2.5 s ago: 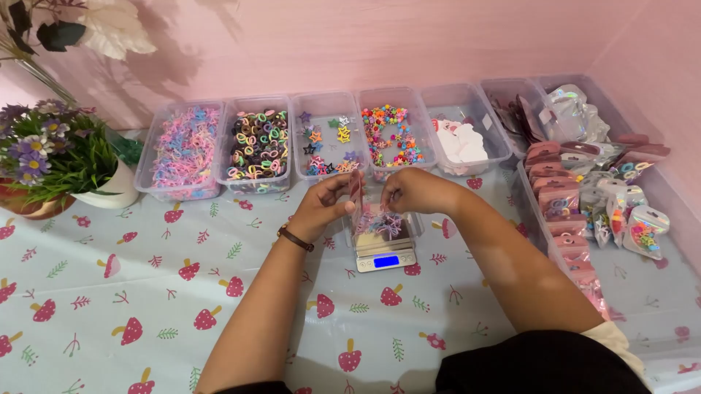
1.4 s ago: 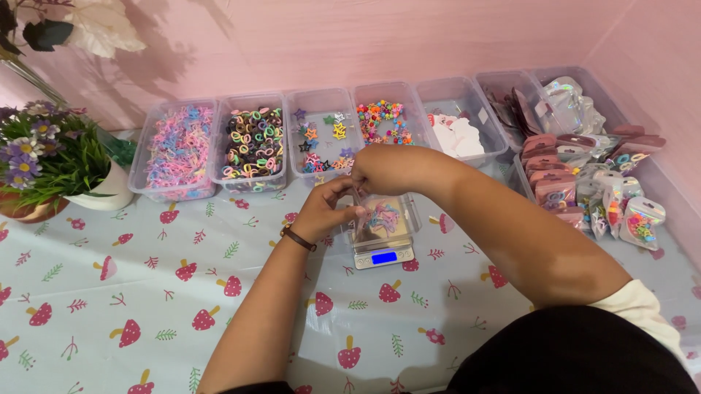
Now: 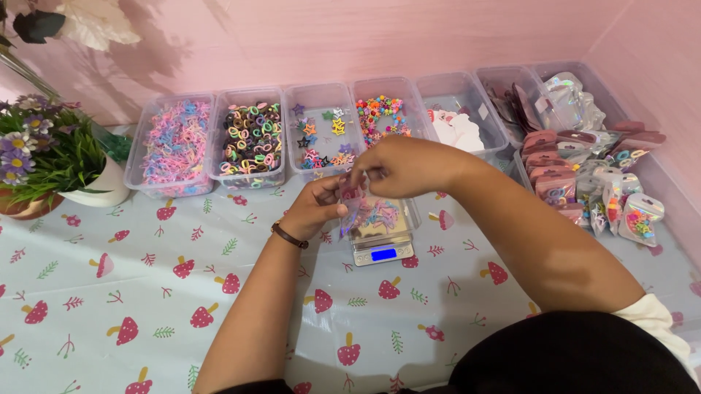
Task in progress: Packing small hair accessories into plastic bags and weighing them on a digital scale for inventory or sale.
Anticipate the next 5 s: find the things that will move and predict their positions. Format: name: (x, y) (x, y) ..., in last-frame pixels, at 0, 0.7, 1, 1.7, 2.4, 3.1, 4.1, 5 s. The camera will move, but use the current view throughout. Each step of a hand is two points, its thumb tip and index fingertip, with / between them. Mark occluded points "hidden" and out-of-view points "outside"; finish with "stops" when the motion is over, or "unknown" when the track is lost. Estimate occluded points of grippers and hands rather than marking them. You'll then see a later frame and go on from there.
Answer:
small pink and clear plastic bag: (354, 204) (352, 199) (349, 201) (345, 189) (352, 195) (360, 205) stops
bunch of pastel hair elastics: (381, 214) (381, 214) (381, 214) (366, 214) (382, 219) stops
left hand: (353, 209)/(361, 182) (355, 215)/(363, 188) (347, 210)/(353, 179) (347, 200)/(345, 164) (357, 207)/(355, 172) (369, 216)/(367, 185) (364, 212)/(362, 177) (367, 219)/(368, 183)
right hand: (377, 184)/(362, 188) (373, 214)/(363, 212) (383, 178)/(371, 182) (375, 218)/(360, 208) (384, 181)/(376, 176) (367, 189)/(362, 193) (387, 192)/(363, 186) (384, 214)/(374, 209)

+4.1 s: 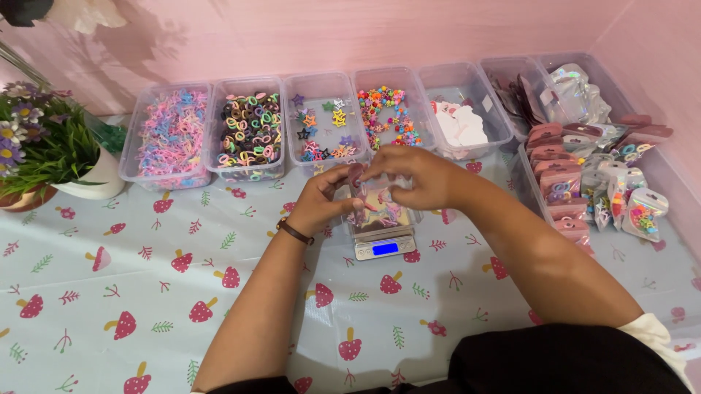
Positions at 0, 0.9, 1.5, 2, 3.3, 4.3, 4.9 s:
small pink and clear plastic bag: (357, 195) (361, 199) (359, 198) (358, 198) (348, 183) stops
bunch of pastel hair elastics: (387, 211) (387, 211) (387, 211) (387, 211) (371, 210) (373, 211) (360, 209)
left hand: (365, 206)/(364, 171) (369, 214)/(369, 176) (362, 211)/(365, 175) (358, 211)/(364, 177) (348, 193)/(349, 160) (346, 192)/(347, 161) (343, 189)/(344, 156)
right hand: (390, 186)/(365, 180) (387, 209)/(376, 203) (384, 203)/(370, 199) (378, 204)/(365, 198) (390, 215)/(381, 201) (381, 201)/(379, 198) (361, 217)/(359, 205)

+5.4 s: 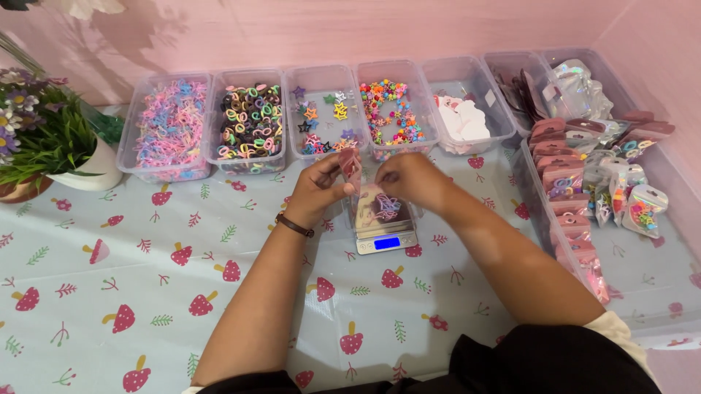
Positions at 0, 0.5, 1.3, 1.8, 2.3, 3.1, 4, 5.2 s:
small pink and clear plastic bag: (352, 178) (365, 192) (365, 191) (367, 191) (363, 189) (360, 189) (348, 170) (345, 167)
bunch of pastel hair elastics: (387, 207) (387, 207) (387, 207) (387, 207) (387, 207) (387, 207) (387, 207) (368, 204)
left hand: (356, 190)/(353, 155) (370, 206)/(366, 167) (372, 203)/(369, 166) (370, 208)/(367, 165) (364, 203)/(367, 166) (361, 201)/(367, 166) (346, 176)/(345, 147) (344, 174)/(340, 142)
right hand: (384, 187)/(378, 184) (377, 173)/(371, 166) (379, 170)/(369, 172) (392, 194)/(373, 191) (390, 191)/(366, 191) (385, 193)/(364, 192) (395, 214)/(387, 198) (374, 216)/(356, 196)

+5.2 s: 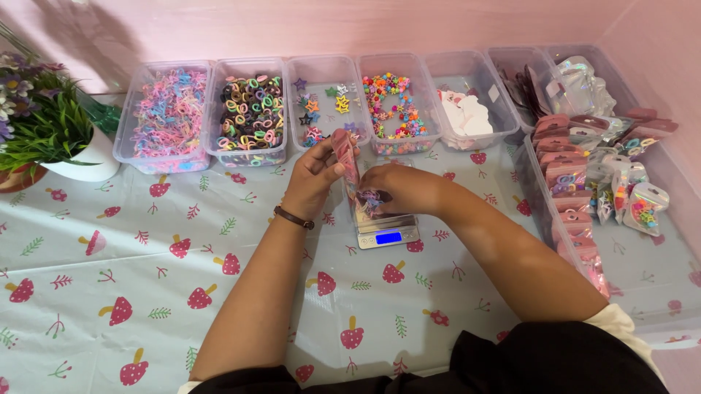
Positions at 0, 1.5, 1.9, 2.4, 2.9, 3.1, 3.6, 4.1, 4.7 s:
small pink and clear plastic bag: (347, 161) (367, 185) (368, 185) (371, 185) (371, 183) (370, 182) (370, 182) (353, 163) (342, 158)
left hand: (346, 168)/(343, 136) (373, 197)/(368, 156) (371, 197)/(367, 154) (376, 201)/(373, 159) (375, 202)/(374, 160) (371, 199)/(371, 160) (371, 200)/(371, 159) (354, 174)/(348, 138) (341, 165)/(334, 132)
right hand: (376, 211)/(358, 191) (374, 171)/(368, 168) (398, 167)/(373, 163) (400, 185)/(376, 184) (397, 188)/(378, 190) (397, 177)/(378, 189) (394, 184)/(375, 190) (394, 200)/(384, 194) (364, 201)/(357, 189)

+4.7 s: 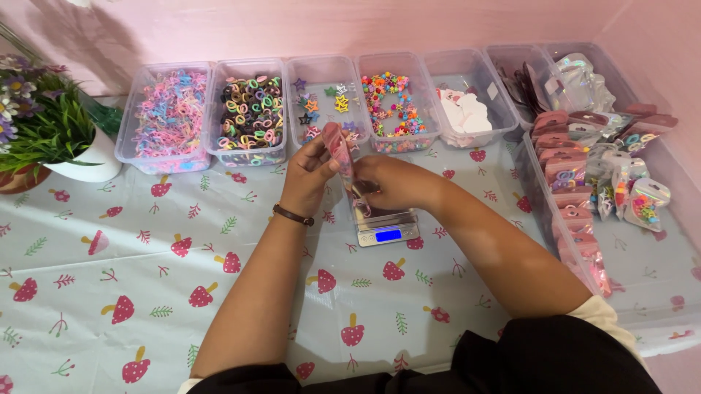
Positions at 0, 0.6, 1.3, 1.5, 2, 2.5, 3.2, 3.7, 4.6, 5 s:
small pink and clear plastic bag: (341, 155) (341, 154) (341, 155) (341, 155) (341, 155) (340, 154) (341, 155) (343, 158) (359, 175) (350, 161)
bunch of pastel hair elastics: (363, 201) (371, 192) (385, 193) (383, 196) (375, 193) (385, 192) (371, 192) (372, 198) (367, 162) hidden
left hand: (340, 162)/(333, 129) (343, 164)/(336, 131) (342, 165)/(335, 132) (342, 165)/(336, 132) (341, 165)/(334, 131) (342, 164)/(335, 131) (344, 164)/(336, 129) (345, 169)/(337, 133) (364, 190)/(357, 151) (357, 177)/(349, 141)
right hand: (364, 199)/(357, 186) (376, 195)/(372, 193) (395, 186)/(381, 187) (397, 198)/(365, 183) (381, 186)/(379, 187) (389, 198)/(384, 192) (381, 200)/(366, 187) (374, 192)/(372, 193) (375, 160)/(363, 165) (388, 164)/(384, 161)

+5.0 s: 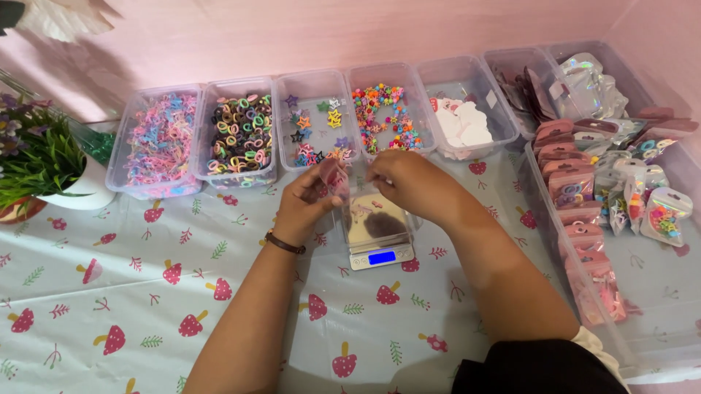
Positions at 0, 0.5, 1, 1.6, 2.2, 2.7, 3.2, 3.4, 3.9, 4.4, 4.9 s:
small pink and clear plastic bag: (337, 183) (335, 183) (334, 185) (353, 203) (346, 193) (339, 189) stops
left hand: (345, 200)/(336, 162) (344, 198)/(334, 164) (341, 198)/(332, 163) (359, 216)/(351, 174) (348, 206)/(342, 169) (344, 201)/(337, 167) stops
right hand: (376, 185)/(372, 182) (360, 223)/(359, 198) (361, 209)/(356, 203) (358, 192)/(355, 184) (374, 180)/(369, 176) (366, 207)/(365, 204) (367, 203)/(365, 200) (370, 200)/(370, 200) (373, 197)/(372, 196) (372, 201)/(365, 202) (372, 204)/(368, 205)

